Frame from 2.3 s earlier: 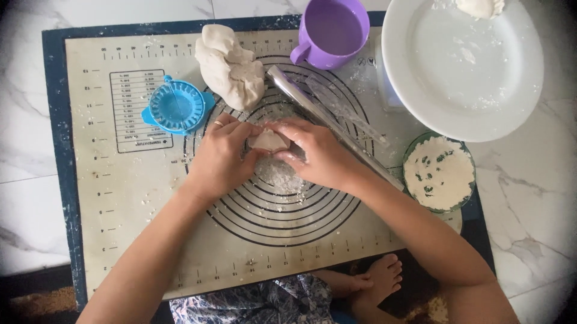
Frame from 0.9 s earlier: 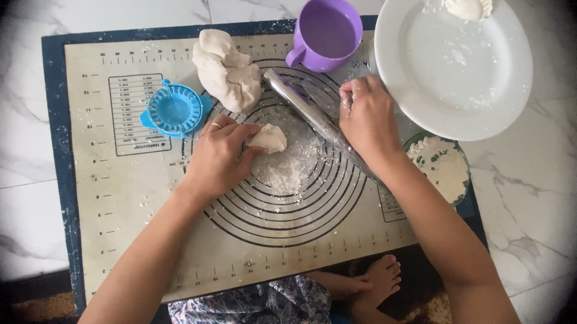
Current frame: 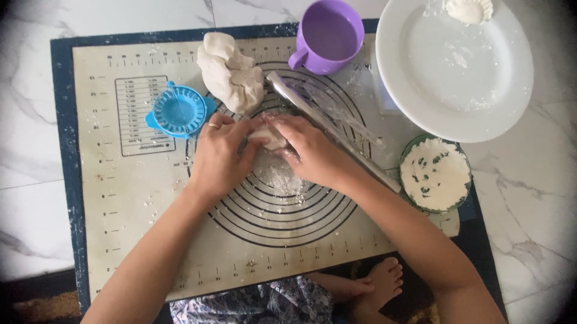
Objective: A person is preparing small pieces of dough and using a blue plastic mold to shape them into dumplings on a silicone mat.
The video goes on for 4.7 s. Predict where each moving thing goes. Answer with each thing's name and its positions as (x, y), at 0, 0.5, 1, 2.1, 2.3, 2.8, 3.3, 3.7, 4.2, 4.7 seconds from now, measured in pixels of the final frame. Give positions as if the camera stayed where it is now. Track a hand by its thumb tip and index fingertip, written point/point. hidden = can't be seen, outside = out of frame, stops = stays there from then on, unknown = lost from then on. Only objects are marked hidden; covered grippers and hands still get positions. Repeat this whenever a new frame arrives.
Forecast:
tiny bit of white dough: hidden hidden hidden hidden hidden hidden hidden hidden (217, 55) (246, 104)
left hand: (258, 141)/(258, 126) (264, 150)/(259, 127) (264, 141)/(261, 129) (272, 144)/(262, 129) (265, 146)/(264, 130) (265, 144)/(259, 131) (241, 126)/(242, 113) (240, 132)/(234, 104) (242, 134)/(230, 101) (232, 126)/(235, 110)
right hand: (278, 151)/(271, 122) (271, 145)/(265, 125) (282, 147)/(273, 125) (291, 150)/(281, 131) (289, 143)/(282, 137) (271, 138)/(277, 134) (251, 77)/(240, 62) (245, 75)/(214, 55) (243, 70)/(214, 54) (260, 108)/(246, 99)

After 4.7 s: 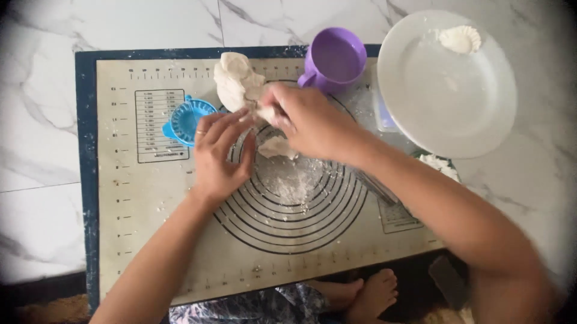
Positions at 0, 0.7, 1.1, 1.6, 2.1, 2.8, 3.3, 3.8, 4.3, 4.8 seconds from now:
small piece of white dough: (277, 148) (283, 147) (278, 141) (277, 137) (284, 151) (290, 154) (288, 149) (284, 150) (280, 144) (285, 154)
left hand: (252, 133)/(256, 118) (279, 155)/(281, 135) (282, 143)/(273, 139) (276, 142)/(270, 138) (289, 167)/(280, 139) (292, 172)/(277, 132) (289, 168)/(275, 138) (277, 157)/(272, 144) (270, 148)/(267, 143) (274, 160)/(272, 146)
right hand: (278, 118)/(267, 109) (289, 156)/(284, 132) (293, 146)/(282, 132) (294, 142)/(281, 128) (309, 168)/(294, 145) (302, 171)/(283, 142) (298, 163)/(288, 139) (290, 157)/(283, 138) (288, 145)/(278, 132) (301, 159)/(281, 143)

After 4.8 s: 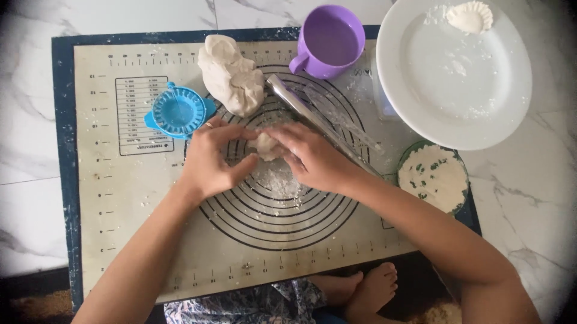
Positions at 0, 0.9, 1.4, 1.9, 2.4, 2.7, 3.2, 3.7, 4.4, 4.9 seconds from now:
small piece of white dough: (267, 146) (278, 154) (273, 146) (273, 142) (261, 144) (266, 151) stops
left hand: (255, 153)/(254, 137) (276, 162)/(270, 144) (274, 147)/(265, 142) (268, 146)/(263, 139) (252, 153)/(258, 129) (265, 177)/(264, 134) (266, 164)/(258, 139) (262, 154)/(252, 147) (252, 155)/(266, 127) (260, 151)/(255, 136)
right hand: (285, 151)/(263, 134) (285, 163)/(278, 144) (288, 154)/(274, 137) (288, 149)/(276, 136) (281, 150)/(273, 139) (282, 166)/(276, 138) (283, 160)/(281, 143) (283, 154)/(278, 144) (292, 166)/(279, 149) (289, 171)/(272, 139)

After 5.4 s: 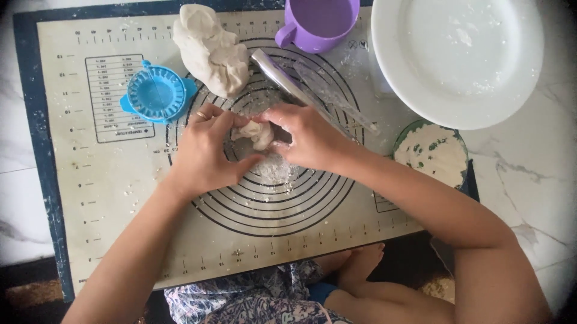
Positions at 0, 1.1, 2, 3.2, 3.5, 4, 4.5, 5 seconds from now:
small piece of white dough: (255, 133) (256, 120) (249, 127) (254, 122) (255, 115) (247, 121) (248, 119) (246, 113)
left hand: (258, 156)/(244, 126) (253, 131)/(243, 119) (248, 143)/(244, 108) (249, 126)/(241, 119) (248, 122)/(239, 115) (247, 129)/(240, 101) (243, 130)/(239, 111) (239, 121)/(235, 111)
right hand: (271, 147)/(260, 124) (275, 129)/(260, 115) (255, 149)/(254, 112) (268, 127)/(255, 111) (273, 117)/(258, 104) (268, 131)/(261, 116) (267, 128)/(259, 116) (268, 120)/(256, 109)

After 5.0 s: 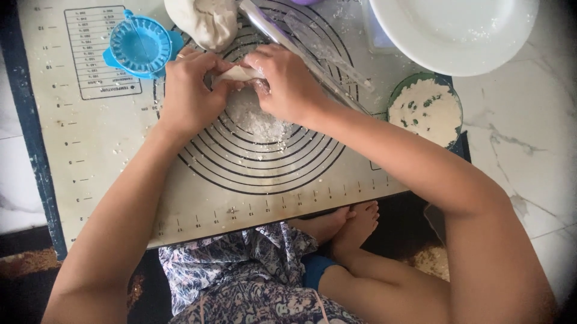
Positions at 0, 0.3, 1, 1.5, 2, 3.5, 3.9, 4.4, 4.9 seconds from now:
left hand: (231, 84)/(227, 72) (232, 79)/(225, 70) (232, 78)/(223, 64) (233, 77)/(223, 65) (234, 90)/(231, 61) (219, 83)/(216, 70) (214, 73)/(215, 63) (210, 68)/(211, 56) (231, 71)/(213, 61)
right hand: (261, 83)/(249, 69) (260, 78)/(248, 63) (266, 89)/(245, 62) (265, 87)/(245, 67) (258, 76)/(241, 64) (258, 87)/(243, 67) (257, 81)/(244, 64) (256, 79)/(244, 54) (262, 74)/(237, 50)

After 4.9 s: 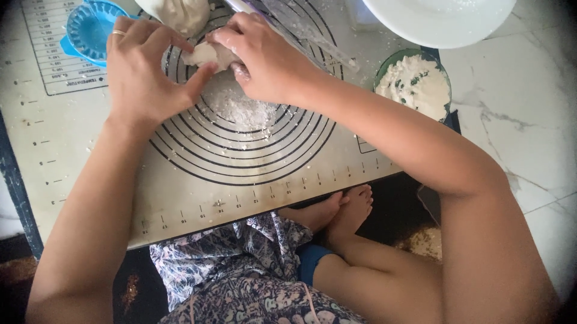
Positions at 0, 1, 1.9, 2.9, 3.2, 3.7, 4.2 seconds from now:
small piece of white dough: (209, 56) (226, 63) (221, 75) (220, 65) (219, 62) (210, 54) (231, 75)
left hand: (209, 62)/(188, 52) (207, 70)/(202, 40) (219, 89)/(215, 64) (205, 77)/(208, 65) (208, 73)/(205, 65) (213, 66)/(204, 59) (235, 86)/(221, 62)
right hand: (243, 64)/(213, 38) (265, 78)/(244, 62) (246, 80)/(217, 46) (247, 69)/(217, 52) (242, 66)/(219, 51) (238, 69)/(218, 60) (253, 82)/(238, 58)

